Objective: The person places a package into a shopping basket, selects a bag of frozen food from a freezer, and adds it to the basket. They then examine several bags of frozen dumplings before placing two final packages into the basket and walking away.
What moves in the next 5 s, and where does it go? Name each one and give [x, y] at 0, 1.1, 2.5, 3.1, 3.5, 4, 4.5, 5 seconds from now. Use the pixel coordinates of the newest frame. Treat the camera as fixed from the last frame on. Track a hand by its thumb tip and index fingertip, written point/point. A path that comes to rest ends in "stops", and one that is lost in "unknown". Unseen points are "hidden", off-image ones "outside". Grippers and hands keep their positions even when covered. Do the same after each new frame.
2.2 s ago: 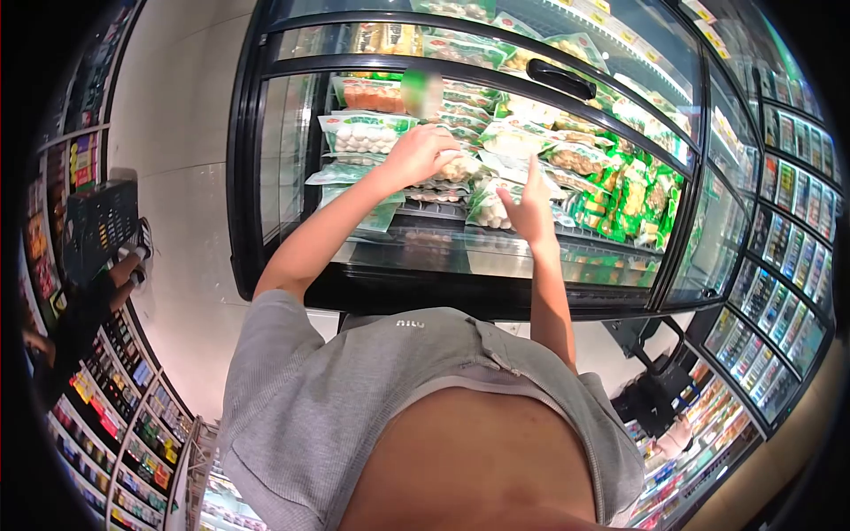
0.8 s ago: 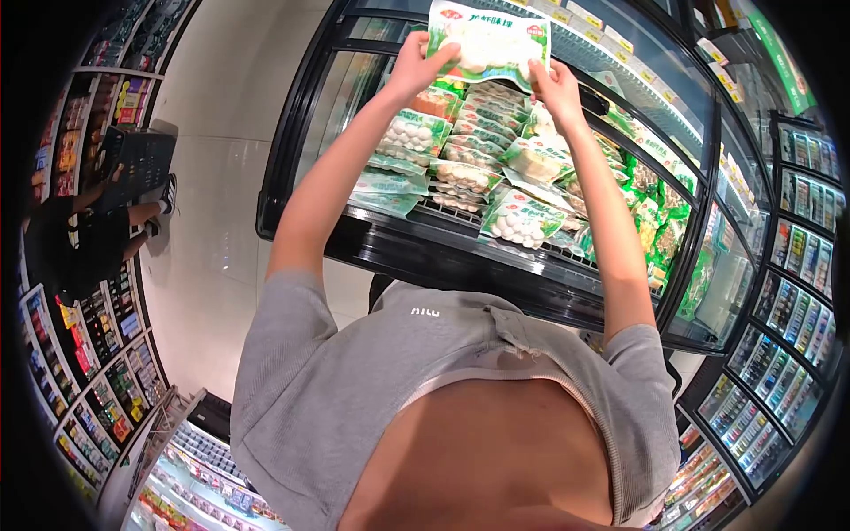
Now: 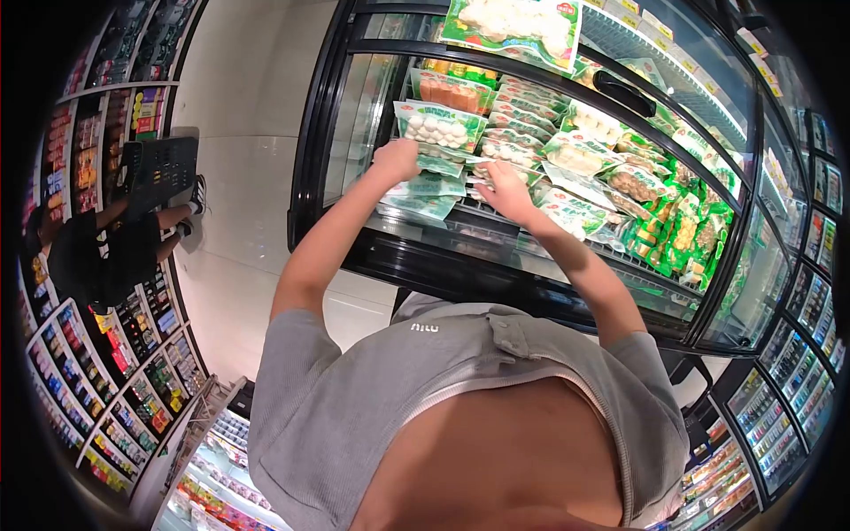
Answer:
green and white bag of fish balls: [437, 129] [495, 170] outside stops
bag of brown beef balls: [636, 182] [636, 182] [636, 182] [636, 182] [636, 182] [636, 182] [637, 186] [644, 222]
left hand: [415, 165]/[411, 158] [449, 164]/[458, 149] [503, 146]/[498, 140] [623, 263]/[617, 257] [623, 238]/[616, 233] [622, 235]/[616, 229] [616, 195]/[614, 189] [647, 205]/[645, 200]
right hand: [479, 186]/[483, 168] [570, 188]/[553, 181] [678, 338]/[676, 329] [704, 322]/[699, 318] [685, 304]/[684, 299] [666, 293]/[667, 289] [648, 226]/[664, 209] [674, 229]/[672, 226]

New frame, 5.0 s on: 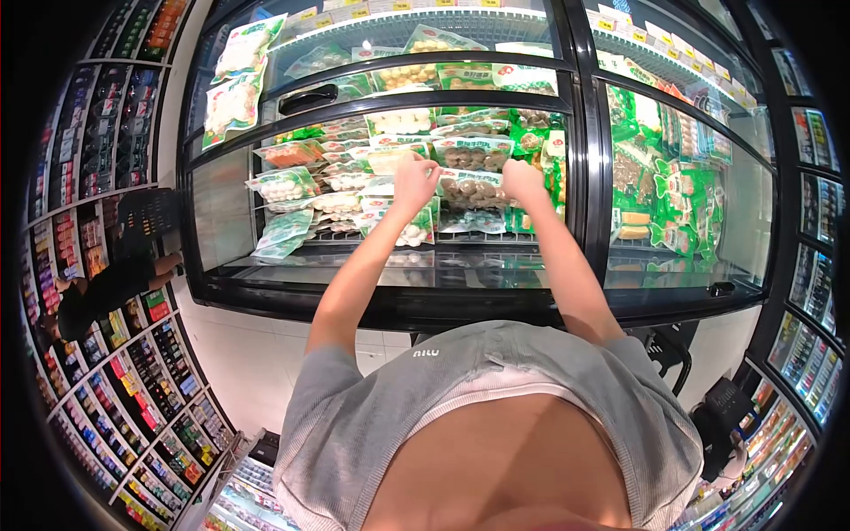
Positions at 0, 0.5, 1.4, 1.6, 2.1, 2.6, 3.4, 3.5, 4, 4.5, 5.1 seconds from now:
bag of brown beef balls: [473, 190] [458, 236] [307, 67] [305, 58] [286, 61] stops
sliding glass freezer lid with black handle: [365, 53] [365, 53] [365, 53] [365, 53] [346, 51] [346, 61] [351, 158] [354, 161] [354, 160] [361, 168] [361, 168]
left hand: [438, 171]/[436, 167] [390, 220]/[406, 214] [266, 101]/[272, 97] [269, 97]/[267, 87] [297, 110]/[287, 93] [299, 132]/[288, 118] [300, 303]/[300, 296] [301, 304]/[300, 296] [304, 295]/[302, 289] [236, 211]/[237, 201] [210, 142]/[219, 138]
right hand: [509, 180]/[509, 178] [501, 195]/[495, 200] [346, 39]/[356, 40] [342, 33]/[357, 34] [325, 92]/[327, 79] [329, 149]/[321, 129] [327, 292]/[333, 288] [327, 293]/[332, 289] [339, 315]/[330, 296] [304, 239]/[305, 230] [255, 115]/[262, 119]

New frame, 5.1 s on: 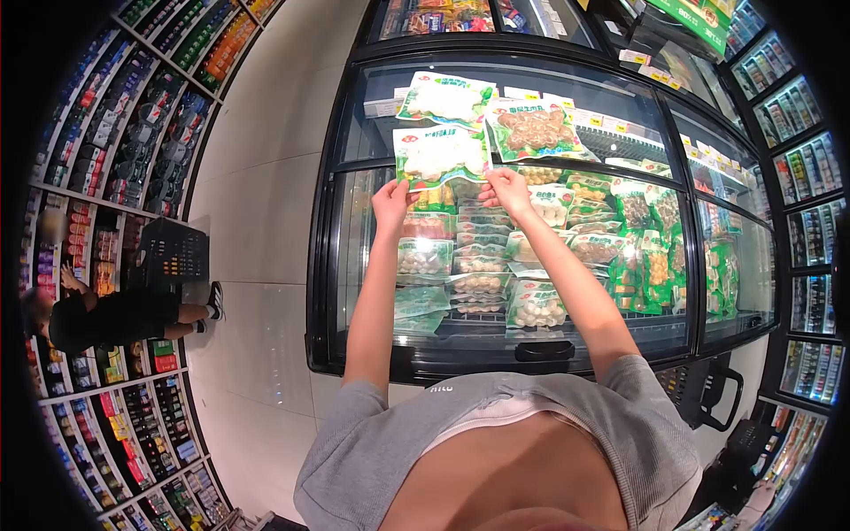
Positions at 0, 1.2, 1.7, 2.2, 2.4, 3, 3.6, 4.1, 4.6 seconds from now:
green and white bag of lobster-flavored balls: [442, 155] [537, 121] [535, 124] [535, 127] [537, 127] [541, 157] [523, 144] [526, 179] hidden
green and white bag of fish balls: [448, 100] [448, 100] [450, 102] [441, 96] [418, 93] [533, 115] [533, 114] [536, 145] [625, 316]
bag of brown beef balls: [535, 129] [535, 129] hidden hidden hidden hidden [520, 152] [520, 189] hidden
left hand: [405, 179]/[410, 179] [519, 150]/[506, 140] [433, 109]/[433, 121] [433, 112]/[437, 118] [412, 99]/[415, 108] [517, 129]/[516, 135] [502, 90]/[479, 96] [499, 128]/[495, 144] [603, 313]/[583, 283]
right hand: [486, 172]/[486, 179] [577, 137]/[578, 133] [582, 129]/[580, 132] [563, 162]/[562, 164] [561, 169]/[557, 175] [568, 159]/[554, 170] [563, 146]/[566, 153] [571, 183]/[561, 189] [646, 371]/[645, 359]

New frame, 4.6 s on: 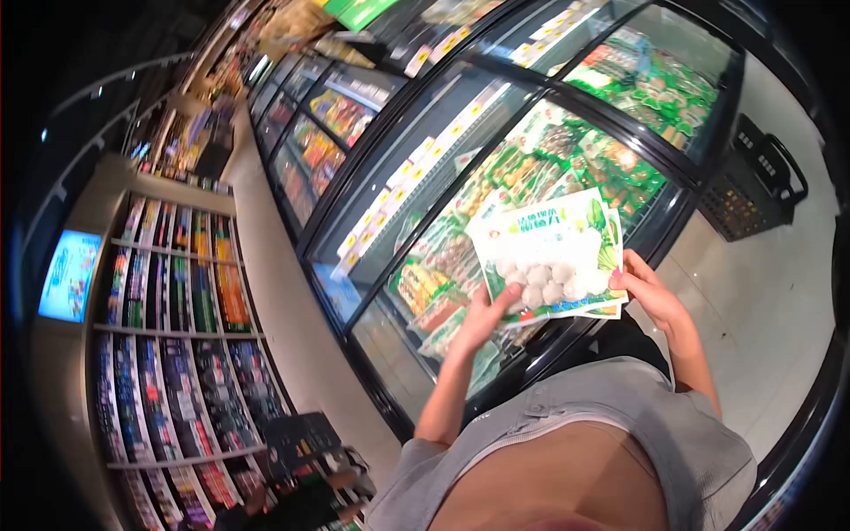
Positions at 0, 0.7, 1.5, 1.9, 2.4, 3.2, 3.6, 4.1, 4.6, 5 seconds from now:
green and white bag of fish balls: [547, 259] [778, 256] [835, 241] hidden hidden [807, 132] [801, 129] [784, 143] [770, 154] [753, 180]
left hand: [515, 282]/[504, 269] [760, 260]/[743, 240] [832, 224]/[821, 226] unknown
right hand: [610, 277]/[609, 265] [787, 300]/[780, 287] [836, 284]/[830, 283] unknown

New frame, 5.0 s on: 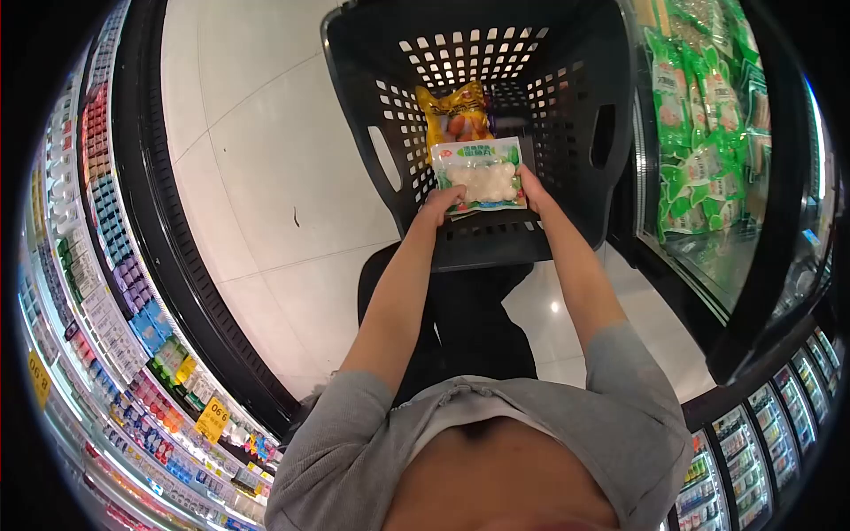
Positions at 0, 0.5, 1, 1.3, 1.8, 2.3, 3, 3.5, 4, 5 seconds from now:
green and white bag of fish balls: [478, 177] [468, 175] [470, 184] [470, 184] [470, 184] [470, 184] [477, 185] [474, 211] [487, 269] [572, 324]
black wheeled shopping basket: [481, 126] [481, 126] [481, 126] [481, 126] [481, 126] [481, 126] [502, 125] [468, 197] [497, 331] [592, 404]
left hand: [463, 194]/[458, 197] [459, 192]/[442, 183] [433, 286]/[441, 269] [319, 376]/[330, 372] [237, 342]/[245, 338] [174, 196]/[194, 206] outside unknown
right hand: [514, 168]/[502, 174] [489, 169]/[484, 172] [480, 248]/[482, 244] [528, 288]/[536, 292] [376, 287]/[392, 274] outside unknown

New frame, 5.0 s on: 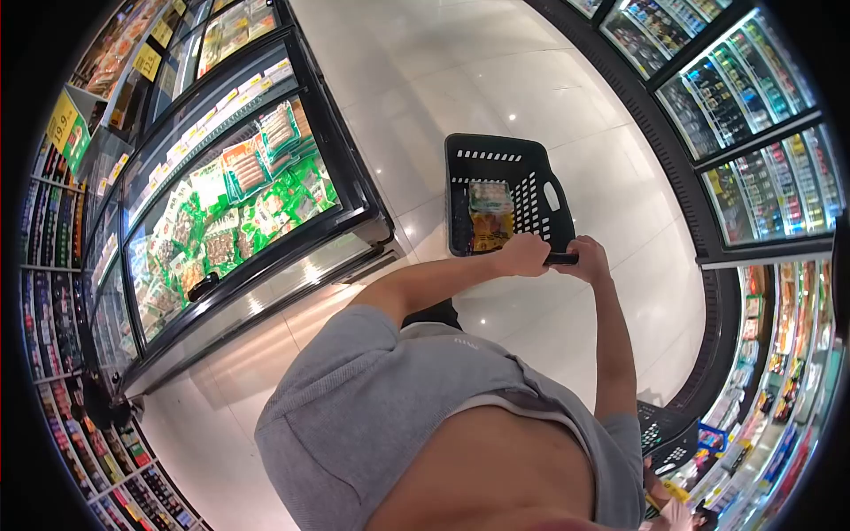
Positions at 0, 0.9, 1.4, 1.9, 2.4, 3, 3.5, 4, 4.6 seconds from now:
green and white bag of fish balls: [490, 198] [445, 119] [420, 91] [406, 66] [393, 48] [379, 26] [372, 12] [362, 2] outside
black wheeled shopping basket: [505, 196] [451, 99] [420, 63] [398, 38] [386, 20] [372, 1] outside outside outside
left hand: [544, 268]/[535, 259] [500, 99]/[484, 95] [457, 45]/[447, 41] [411, 13]/[402, 13] [387, 0]/[378, 0] outside outside outside outside
right hand: [559, 267]/[575, 257] [504, 97]/[512, 89] [463, 41]/[471, 35] [415, 8]/[423, 7] outside outside outside outside outside

